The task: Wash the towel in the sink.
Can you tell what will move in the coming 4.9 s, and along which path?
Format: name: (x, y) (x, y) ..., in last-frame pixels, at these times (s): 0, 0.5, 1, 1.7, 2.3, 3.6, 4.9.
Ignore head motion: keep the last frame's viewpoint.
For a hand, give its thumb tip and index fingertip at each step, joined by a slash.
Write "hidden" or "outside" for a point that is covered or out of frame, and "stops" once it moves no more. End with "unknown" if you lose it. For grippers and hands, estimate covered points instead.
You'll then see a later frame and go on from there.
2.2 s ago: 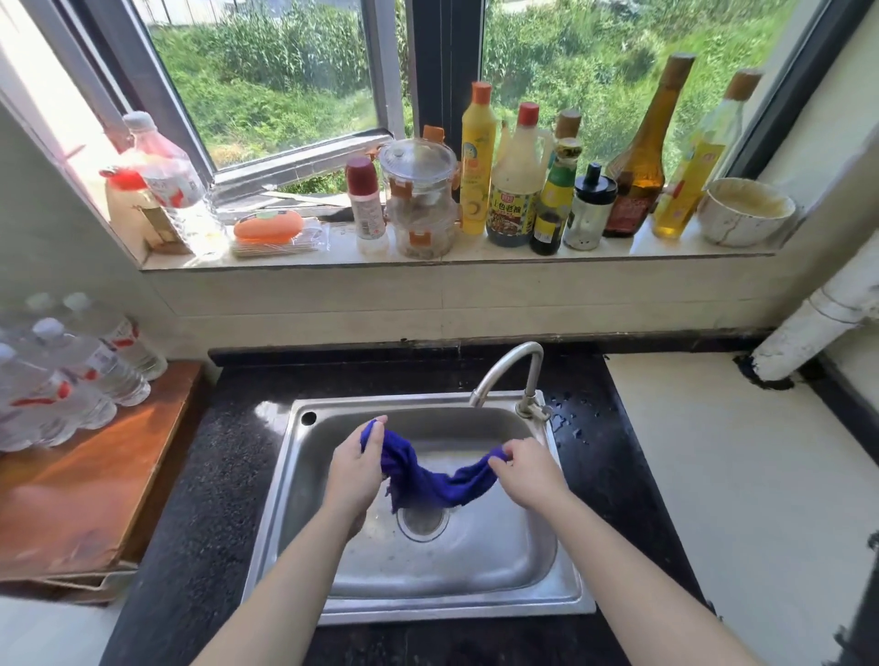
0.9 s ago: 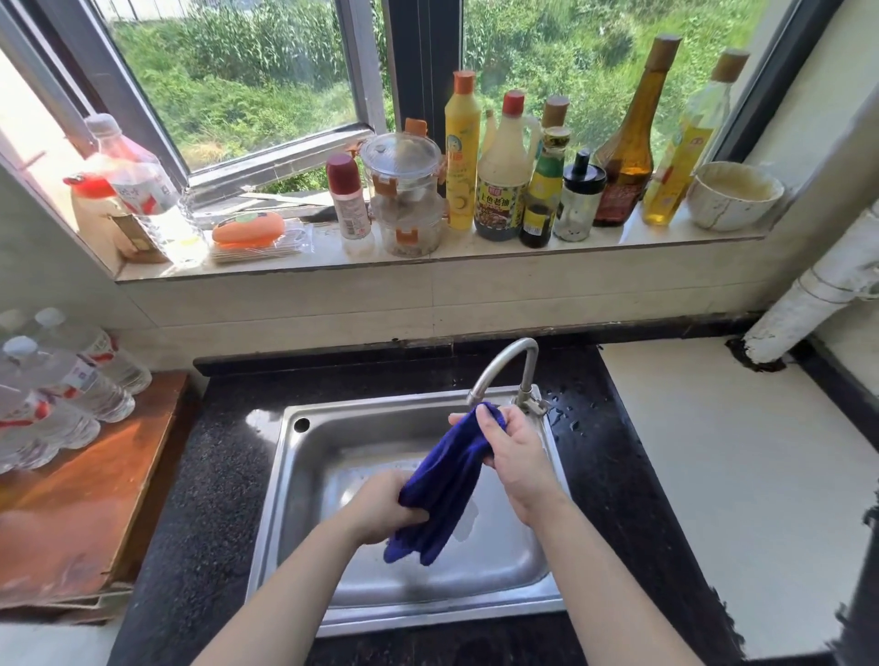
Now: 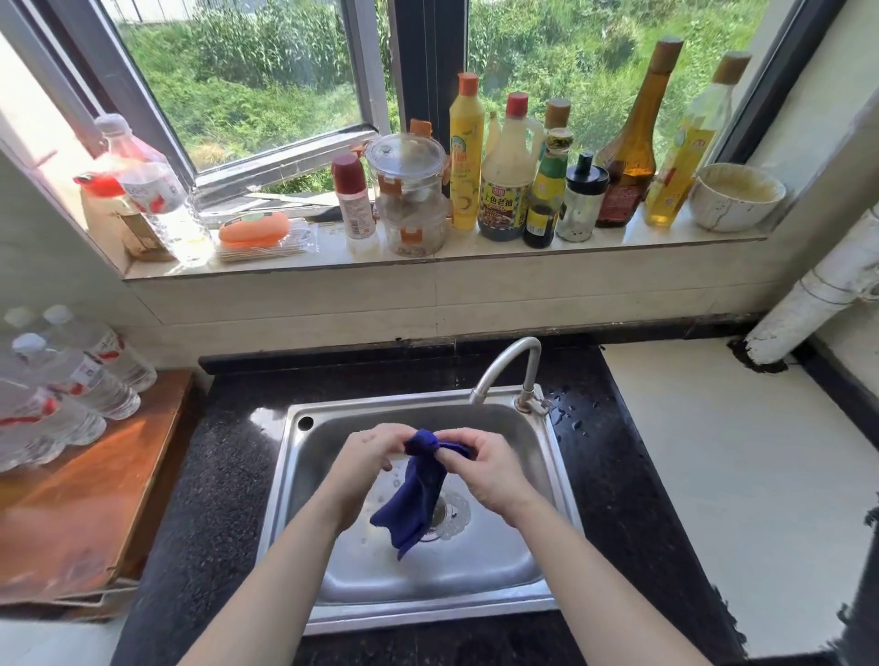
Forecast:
dark blue towel: (416, 488) (423, 442) (428, 465) (436, 441) (425, 471) (357, 466) (376, 443)
left hand: (403, 450)/(431, 442) (442, 477)/(436, 456) (427, 460)/(430, 431) (434, 384)/(432, 383) (422, 504)/(413, 462) (365, 457)/(375, 458) (361, 451)/(365, 426)
right hand: (439, 455)/(430, 439) (442, 410)/(430, 397) (465, 486)/(491, 451) (435, 482)/(442, 458) (474, 470)/(457, 464) (400, 482)/(375, 451) (404, 452)/(418, 460)

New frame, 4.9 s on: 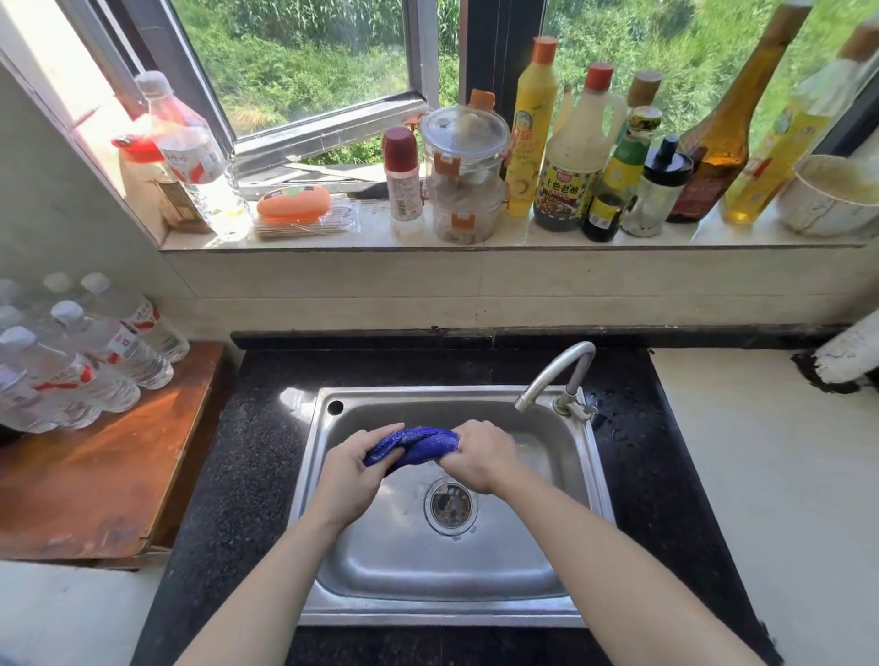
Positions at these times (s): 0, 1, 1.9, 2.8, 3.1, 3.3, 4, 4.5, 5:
dark blue towel: (415, 444) (411, 447) (408, 466) (425, 468) (427, 472) (425, 476) (452, 466) (454, 468) (447, 487)
left hand: (399, 451)/(405, 425) (394, 425)/(393, 415) (391, 430)/(380, 425) (404, 433)/(405, 464) (411, 443)/(400, 469) (414, 454)/(400, 476) (456, 469)/(450, 480) (457, 493)/(441, 488) (443, 511)/(422, 511)
right hand: (442, 455)/(458, 464) (420, 433)/(423, 411) (420, 442)/(441, 453) (436, 428)/(441, 451) (441, 427)/(452, 458) (439, 428)/(440, 458) (450, 418)/(464, 423) (462, 418)/(482, 438) (463, 452)/(462, 456)

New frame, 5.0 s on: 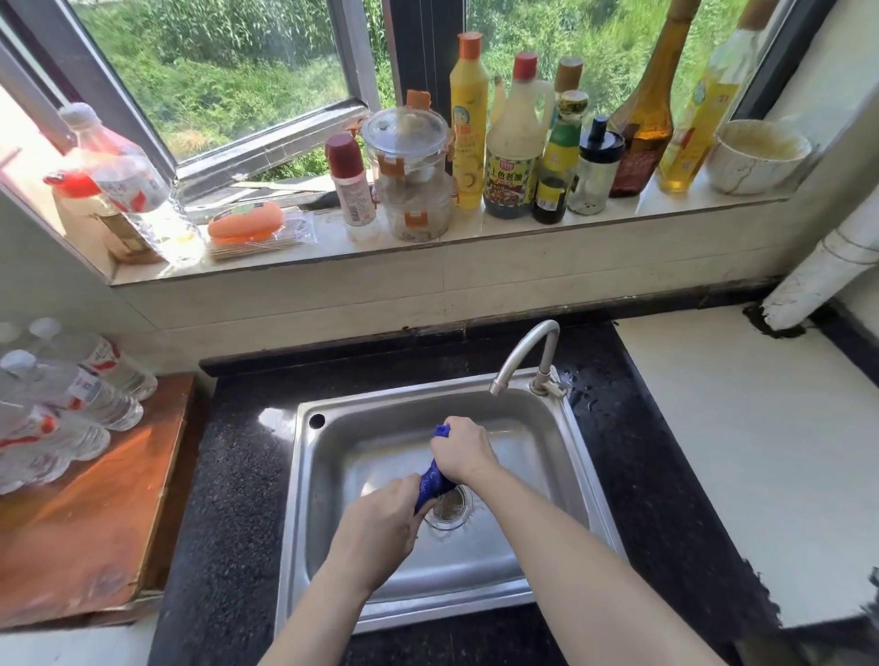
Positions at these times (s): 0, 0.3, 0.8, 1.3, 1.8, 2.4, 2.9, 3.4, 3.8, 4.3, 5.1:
dark blue towel: (434, 479) (418, 467) (421, 458) (415, 469) (420, 486) (404, 466) (405, 460) (411, 451) (416, 461) stops
left hand: (432, 502)/(412, 506) (402, 474)/(399, 459) (402, 462)/(413, 458) (416, 476)/(404, 451) (426, 496)/(414, 488) (386, 491)/(376, 478) (388, 483)/(382, 470) (377, 467)/(390, 450) (404, 484)/(404, 449) (404, 478)/(395, 454) (402, 479)/(411, 472)
right hand: (446, 443)/(445, 447) (409, 421)/(434, 437) (442, 421)/(453, 398) (421, 427)/(422, 433) (432, 448)/(452, 463) (422, 463)/(422, 447) (420, 450)/(428, 442) (445, 462)/(423, 419) (434, 458)/(436, 447) (427, 452)/(433, 440) (433, 462)/(432, 430)

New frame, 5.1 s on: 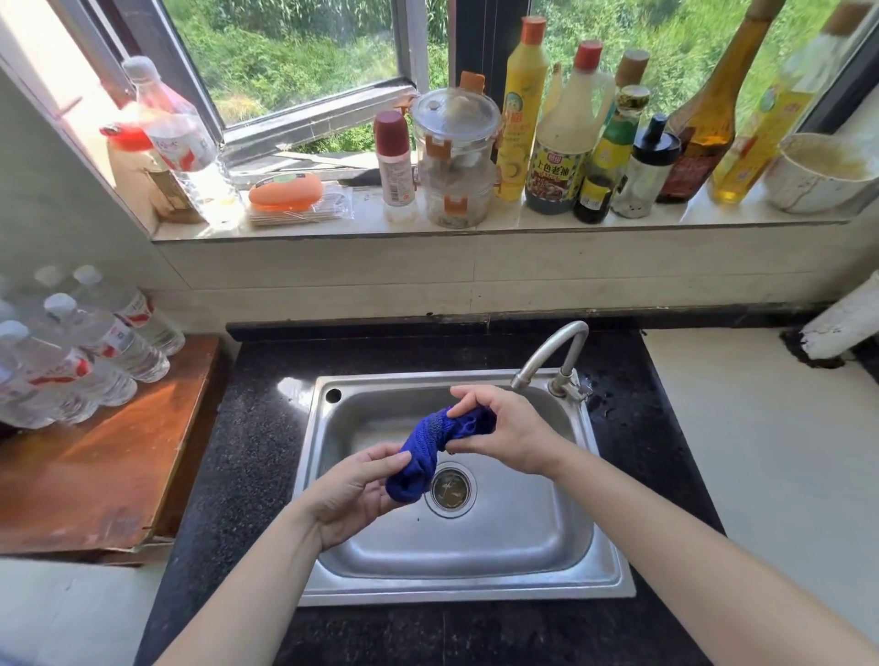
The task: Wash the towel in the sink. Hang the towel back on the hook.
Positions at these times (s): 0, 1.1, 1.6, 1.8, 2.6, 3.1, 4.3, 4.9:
dark blue towel: (429, 442) (422, 443) (403, 445) (394, 441) (381, 539) outside hidden hidden
left hand: (417, 461)/(425, 456) (391, 459)/(401, 438) (387, 468)/(382, 442) (385, 445)/(368, 414) (363, 520)/(331, 483) outside unknown
right hand: (448, 449)/(450, 417) (422, 446)/(440, 439) (416, 450)/(435, 436) (429, 449)/(440, 426) (387, 509)/(378, 518) outside unknown

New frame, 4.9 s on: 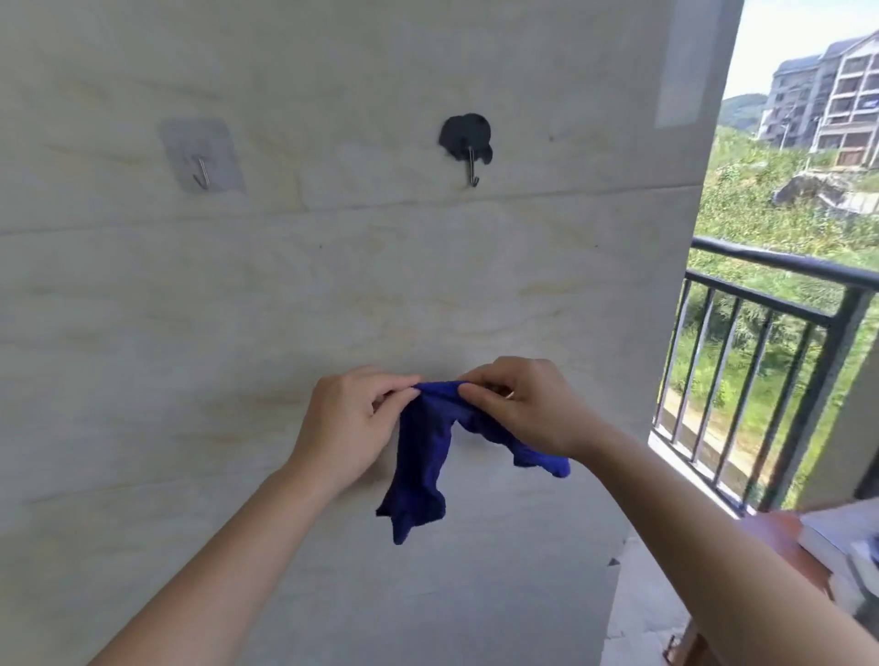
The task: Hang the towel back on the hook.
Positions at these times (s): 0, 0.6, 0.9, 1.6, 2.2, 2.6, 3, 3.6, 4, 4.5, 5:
dark blue towel: (437, 437) (418, 390) (442, 373) (463, 423) (457, 464) (467, 503) (432, 532) (402, 532) (457, 494) (560, 542) (551, 465)
left hand: (409, 390)/(421, 379) (412, 333)/(424, 328) (424, 324)/(433, 328) (467, 377)/(465, 411) (458, 410)/(453, 441) (443, 400)/(451, 433) (450, 397)/(443, 436) (439, 401)/(431, 441) (441, 419)/(415, 458) (507, 456)/(492, 428) (489, 384)/(491, 376)
right hand: (469, 385)/(454, 395) (469, 308)/(460, 318) (472, 323)/(467, 344) (496, 341)/(520, 385) (528, 409)/(511, 423) (512, 480)/(501, 455) (487, 502)/(489, 508) (447, 535)/(469, 507) (529, 440)/(525, 444) (514, 391)/(509, 390) (516, 340)/(518, 339)

